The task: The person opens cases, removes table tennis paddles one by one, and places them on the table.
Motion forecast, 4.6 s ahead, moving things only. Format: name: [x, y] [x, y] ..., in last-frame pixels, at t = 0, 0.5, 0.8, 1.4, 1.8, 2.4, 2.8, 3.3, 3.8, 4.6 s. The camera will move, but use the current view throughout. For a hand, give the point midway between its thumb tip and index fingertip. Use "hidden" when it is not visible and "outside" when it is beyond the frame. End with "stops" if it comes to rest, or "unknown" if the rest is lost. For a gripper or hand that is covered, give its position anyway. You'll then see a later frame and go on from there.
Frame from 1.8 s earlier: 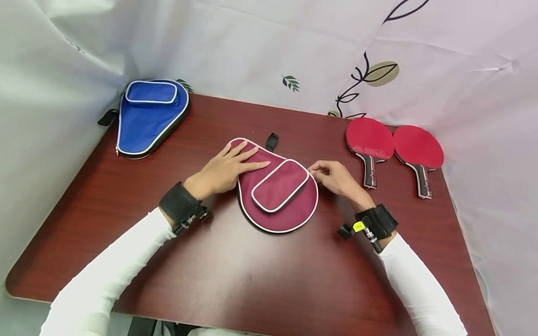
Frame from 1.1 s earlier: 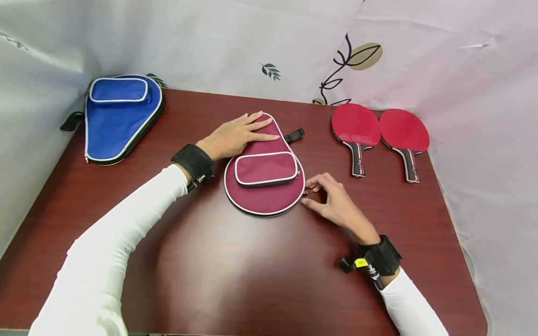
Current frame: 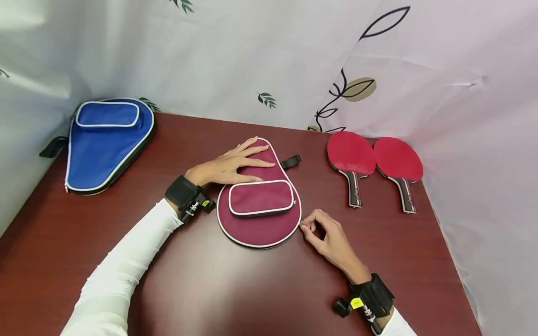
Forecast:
maroon paddle case with white piping: [259, 196] [263, 193] [263, 192] [263, 192] [265, 191] stops

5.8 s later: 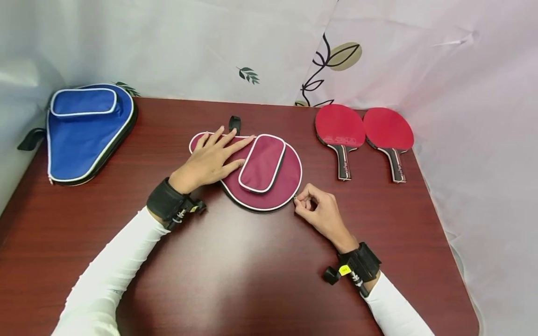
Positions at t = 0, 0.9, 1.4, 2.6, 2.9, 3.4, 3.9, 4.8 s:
left hand: [248, 149] [251, 167] [251, 163] [256, 163] [259, 177] [263, 176] [270, 173] [271, 169]

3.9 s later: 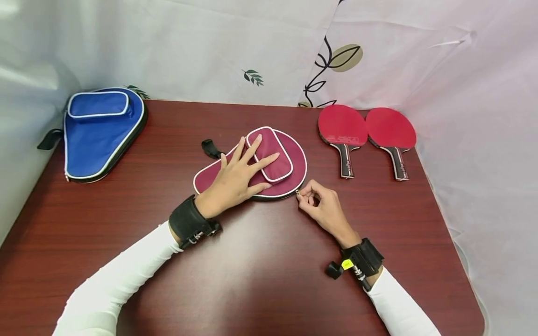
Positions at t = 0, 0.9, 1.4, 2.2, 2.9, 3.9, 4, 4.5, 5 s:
maroon paddle case with white piping: [254, 165] [255, 167] [255, 167] [258, 171] [259, 175] [261, 177] [262, 177] [264, 177] [266, 177]
left hand: [274, 170] [275, 167] [276, 162] [278, 161] [277, 159] [277, 155] [277, 155] [277, 154] [277, 150]

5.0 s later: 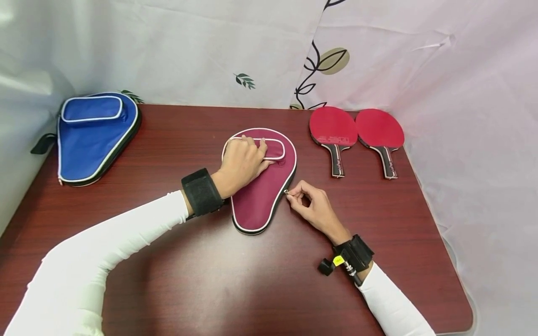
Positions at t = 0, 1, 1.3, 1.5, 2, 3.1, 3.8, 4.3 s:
maroon paddle case with white piping: [258, 176] [260, 176] [260, 173] [260, 169] [260, 163] [260, 157] stops
left hand: [268, 151] [261, 196] [263, 191] [264, 186] [266, 179] unknown

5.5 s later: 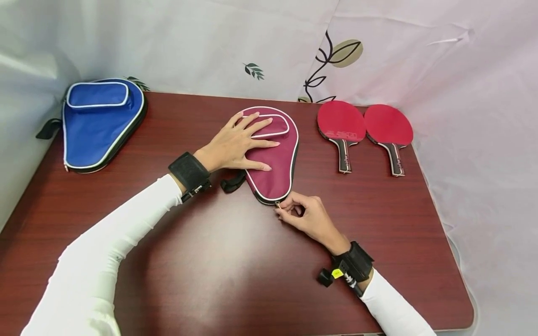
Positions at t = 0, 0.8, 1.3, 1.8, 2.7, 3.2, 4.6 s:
maroon paddle case with white piping: [266, 151] [265, 152] [265, 152] [266, 154] [266, 153] [266, 150] [240, 158]
right hand: [280, 213] [262, 210] [256, 200] [260, 198] [311, 149] [298, 151] [297, 155]

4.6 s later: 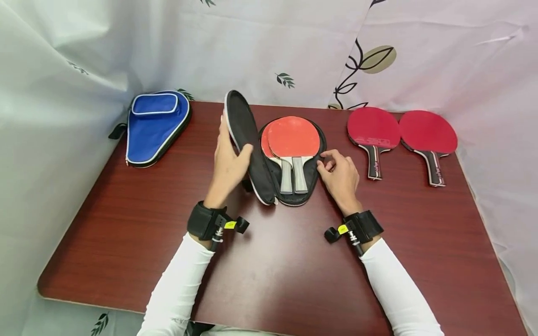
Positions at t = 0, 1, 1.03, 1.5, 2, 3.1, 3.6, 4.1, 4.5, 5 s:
orange paddle with gray handle: [295, 149] [295, 149] [295, 149] [295, 149] [296, 149] [414, 166] [455, 219] [456, 236] [456, 231] [454, 231]
left hand: [236, 125] [213, 151] stops
right hand: [323, 158] [320, 159] [320, 159] [291, 158] [294, 164] [421, 192] [464, 246] [468, 267] [467, 263] [488, 247]

